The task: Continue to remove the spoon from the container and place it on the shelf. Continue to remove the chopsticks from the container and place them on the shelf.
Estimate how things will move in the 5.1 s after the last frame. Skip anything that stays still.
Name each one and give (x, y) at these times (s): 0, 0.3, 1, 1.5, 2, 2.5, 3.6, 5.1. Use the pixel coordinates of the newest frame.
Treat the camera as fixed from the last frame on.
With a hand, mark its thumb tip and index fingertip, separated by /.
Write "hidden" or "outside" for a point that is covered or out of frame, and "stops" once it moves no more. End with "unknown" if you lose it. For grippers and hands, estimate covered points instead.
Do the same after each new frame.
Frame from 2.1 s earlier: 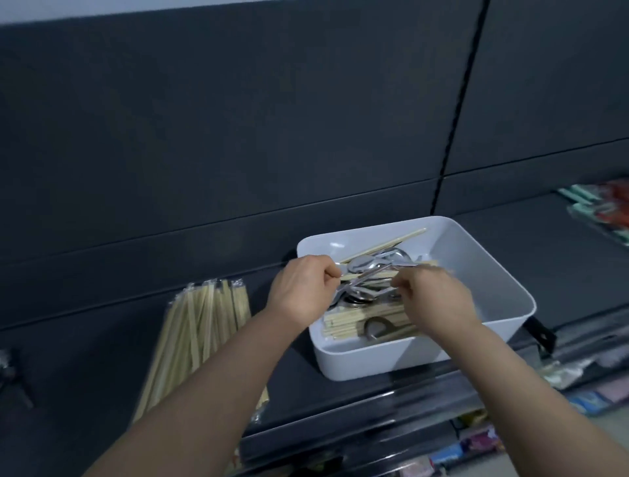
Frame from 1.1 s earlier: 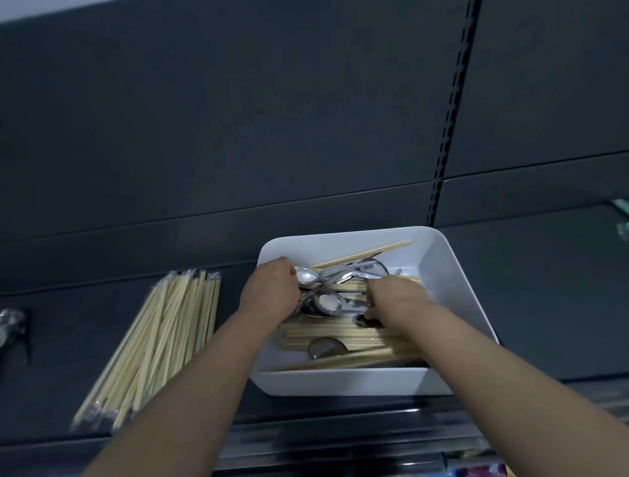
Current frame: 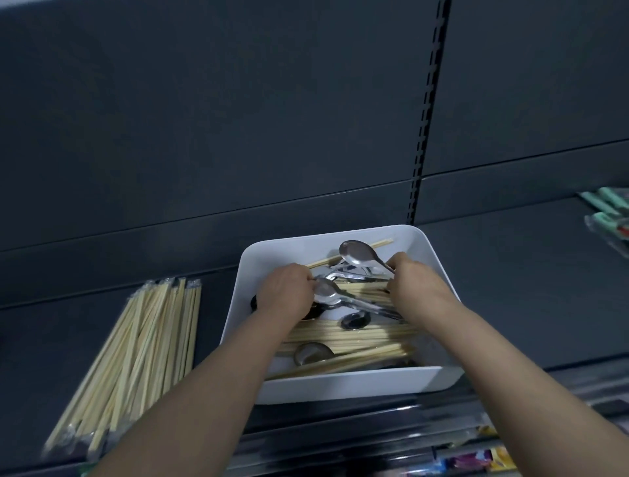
bunch of steel spoons: (366, 258) (351, 261) (362, 254) (183, 272) outside outside outside outside
few steel spoons: (346, 298) (341, 283) (341, 281) (166, 305) outside outside outside hidden
left hand: (313, 277)/(308, 285) (311, 259)/(309, 271) (305, 268)/(307, 271) (124, 289)/(127, 304) outside outside outside (326, 315)/(318, 316)
right hand: (403, 278)/(392, 266) (385, 279)/(374, 271) (396, 270)/(379, 258) (215, 285)/(201, 277) outside outside outside/(4, 397) (400, 290)/(389, 292)

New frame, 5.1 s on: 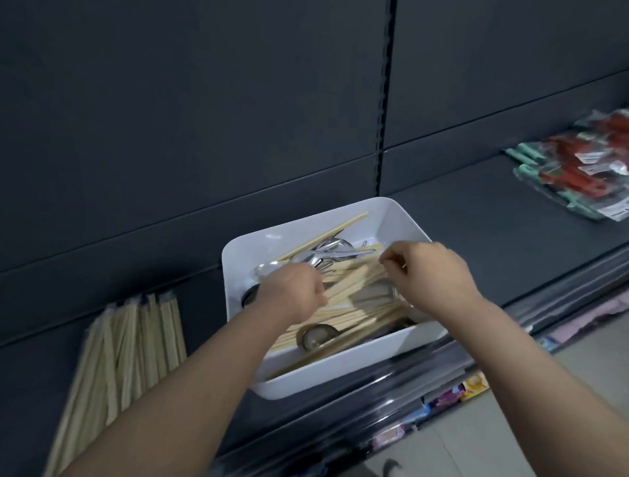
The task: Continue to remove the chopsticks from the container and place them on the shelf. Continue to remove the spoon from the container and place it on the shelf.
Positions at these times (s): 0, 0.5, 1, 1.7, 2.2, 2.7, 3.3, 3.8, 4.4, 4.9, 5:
wrapped wooden chopsticks: (344, 283) (293, 212) (87, 238) (127, 388) hidden hidden hidden hidden hidden hidden hidden
wrapped wooden chopsticks: hidden (350, 269) (246, 266) (142, 381) hidden hidden hidden hidden hidden hidden hidden
steel soup spoon: hidden hidden hidden hidden hidden hidden (332, 254) (324, 251) (343, 228) (332, 210) (317, 214)
small steel spoon: hidden hidden hidden hidden hidden hidden hidden hidden (334, 283) (315, 252) (285, 254)
left hand: (324, 296)/(315, 299) (286, 256)/(290, 262) (108, 260)/(117, 266) (114, 362)/(108, 351) (243, 279)/(251, 272) (297, 280)/(304, 285) (301, 273)/(300, 264) (302, 259)/(303, 260) (322, 285)/(325, 265) (303, 239)/(290, 240) (279, 239)/(272, 242)
right hand: (394, 255)/(382, 260) (369, 284)/(366, 285) (281, 253)/(277, 247) (148, 372)/(164, 368) (302, 275)/(295, 277) (397, 260)/(387, 258) (368, 252)/(359, 250) (371, 253)/(371, 254) (364, 252)/(371, 263) (356, 239)/(356, 236) (341, 243)/(344, 244)

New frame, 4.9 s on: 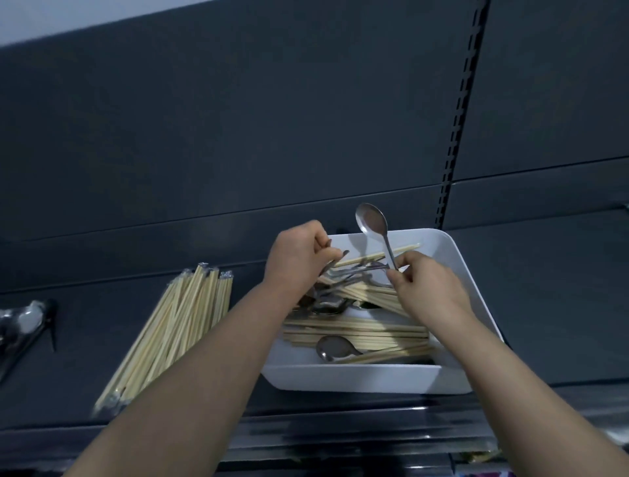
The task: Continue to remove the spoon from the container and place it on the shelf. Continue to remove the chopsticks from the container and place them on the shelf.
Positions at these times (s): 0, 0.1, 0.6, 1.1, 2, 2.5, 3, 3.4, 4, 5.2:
steel soup spoon: (379, 232) (364, 233) (227, 244) (98, 310) (65, 327) (65, 327) (65, 327) (65, 327) (65, 327) hidden
small steel spoon: (331, 264) (305, 259) (152, 275) outside outside hidden hidden hidden hidden hidden
steel soup spoon: hidden hidden hidden hidden hidden hidden (407, 275) (403, 273) (255, 251) (52, 341)
steel soup spoon: hidden hidden hidden hidden hidden hidden (341, 275) (347, 274) (202, 261) (21, 348)
left hand: (338, 252)/(326, 250) (316, 247)/(310, 249) (140, 291)/(147, 291) outside/(10, 338) (179, 277)/(192, 277) (306, 285)/(318, 293) (314, 271)/(325, 270) (308, 269)/(316, 265) (184, 264)/(184, 258) (69, 298)/(75, 296)
right hand: (390, 264)/(392, 262) (374, 265)/(377, 266) (220, 272)/(224, 270) (61, 336)/(75, 328) (210, 283)/(214, 285) (418, 288)/(407, 282) (412, 272)/(417, 276) (407, 268)/(406, 264) (261, 256)/(257, 250) (84, 308)/(95, 306)

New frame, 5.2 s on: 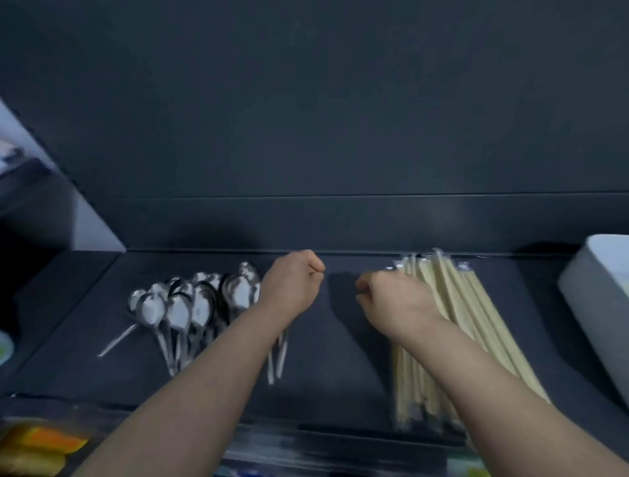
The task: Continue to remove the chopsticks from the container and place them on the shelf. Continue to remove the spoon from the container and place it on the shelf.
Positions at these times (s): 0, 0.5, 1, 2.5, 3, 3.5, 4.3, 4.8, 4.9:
wrapped wooden chopsticks: hidden hidden outside outside (460, 333) hidden hidden hidden hidden
bunch of wrapped wooden chopsticks: hidden hidden outside outside (507, 337) hidden hidden hidden hidden
left hand: (318, 270)/(323, 269) outside outside (620, 241)/outside (473, 320)/(448, 310) (551, 301)/(557, 299) outside outside outside
right hand: (359, 287)/(357, 285) outside outside outside (520, 342)/(519, 342) outside/(616, 298) outside outside outside

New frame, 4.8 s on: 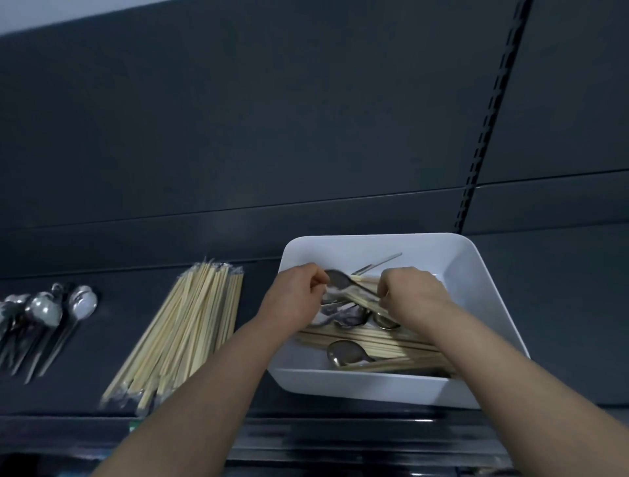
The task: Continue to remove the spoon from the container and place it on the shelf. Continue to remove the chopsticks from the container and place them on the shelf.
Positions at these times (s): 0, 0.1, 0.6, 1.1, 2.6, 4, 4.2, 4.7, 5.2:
steel soup spoon: (352, 284) (370, 271) (376, 264) (227, 255) (87, 312) stops
steel soup spoon: hidden (342, 306) (340, 287) (193, 285) (63, 323) stops
wrapped wooden chopsticks: hidden hidden hidden (414, 311) (414, 311) (419, 284) (422, 281) (402, 249) (230, 304)
bunch of wrapped wooden chopsticks: hidden hidden hidden hidden hidden (384, 293) (382, 296) (371, 231) (184, 290)
left hand: (320, 282)/(327, 278) (327, 291)/(326, 295) (310, 278)/(316, 276) (156, 286)/(152, 297) (156, 271)/(161, 269) (341, 281)/(351, 274) (344, 279)/(349, 274) (336, 250)/(341, 259) (182, 302)/(189, 311)
right hand: (390, 295)/(383, 288) (405, 289)/(395, 282) (407, 284)/(400, 275) (241, 272)/(239, 266) (177, 290)/(179, 288) (435, 290)/(430, 282) (436, 287)/(432, 280) (410, 260)/(408, 254) (234, 293)/(236, 272)

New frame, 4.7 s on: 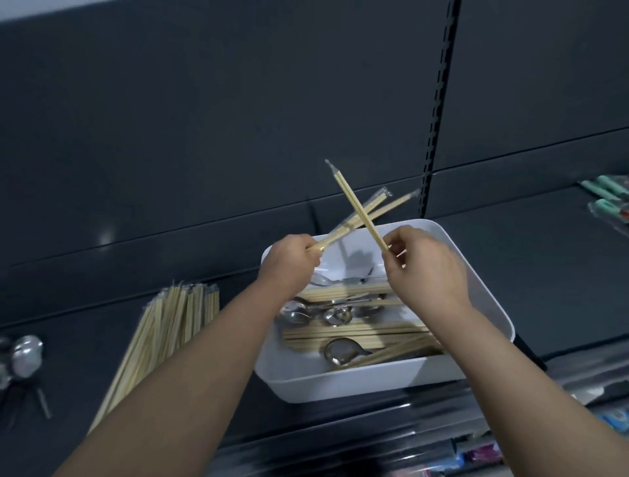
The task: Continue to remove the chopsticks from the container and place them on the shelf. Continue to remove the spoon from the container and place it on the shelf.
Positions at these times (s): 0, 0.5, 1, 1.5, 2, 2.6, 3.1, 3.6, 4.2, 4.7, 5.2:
wrapped wooden chopsticks: (378, 239) (211, 326) (176, 365) hidden hidden hidden hidden hidden hidden hidden hidden
bunch of wrapped wooden chopsticks: (346, 226) (154, 321) (141, 378) hidden hidden hidden hidden hidden hidden hidden hidden
few steel soup spoons: hidden hidden hidden hidden (331, 308) (370, 249) (352, 224) (98, 314) (14, 382) (28, 363) (28, 363)
steel soup spoon: hidden (325, 280) (325, 280) (325, 280) (325, 280) (334, 277) (317, 242) (60, 369) outside hidden hidden
left hand: (312, 251)/(318, 259) (153, 335)/(163, 344) (153, 331)/(163, 342) (304, 286)/(319, 291) (290, 276)/(298, 271) (299, 276)/(295, 267) (279, 239)/(285, 242) (9, 376)/(9, 376) outside outside (145, 309)/(159, 304)
right hand: (388, 248)/(384, 243) (213, 313)/(211, 291) (203, 311)/(200, 307) (384, 284)/(368, 279) (347, 290)/(337, 289) (399, 271)/(402, 272) (375, 248)/(382, 248) (100, 356)/(110, 355) outside outside (175, 317)/(183, 317)

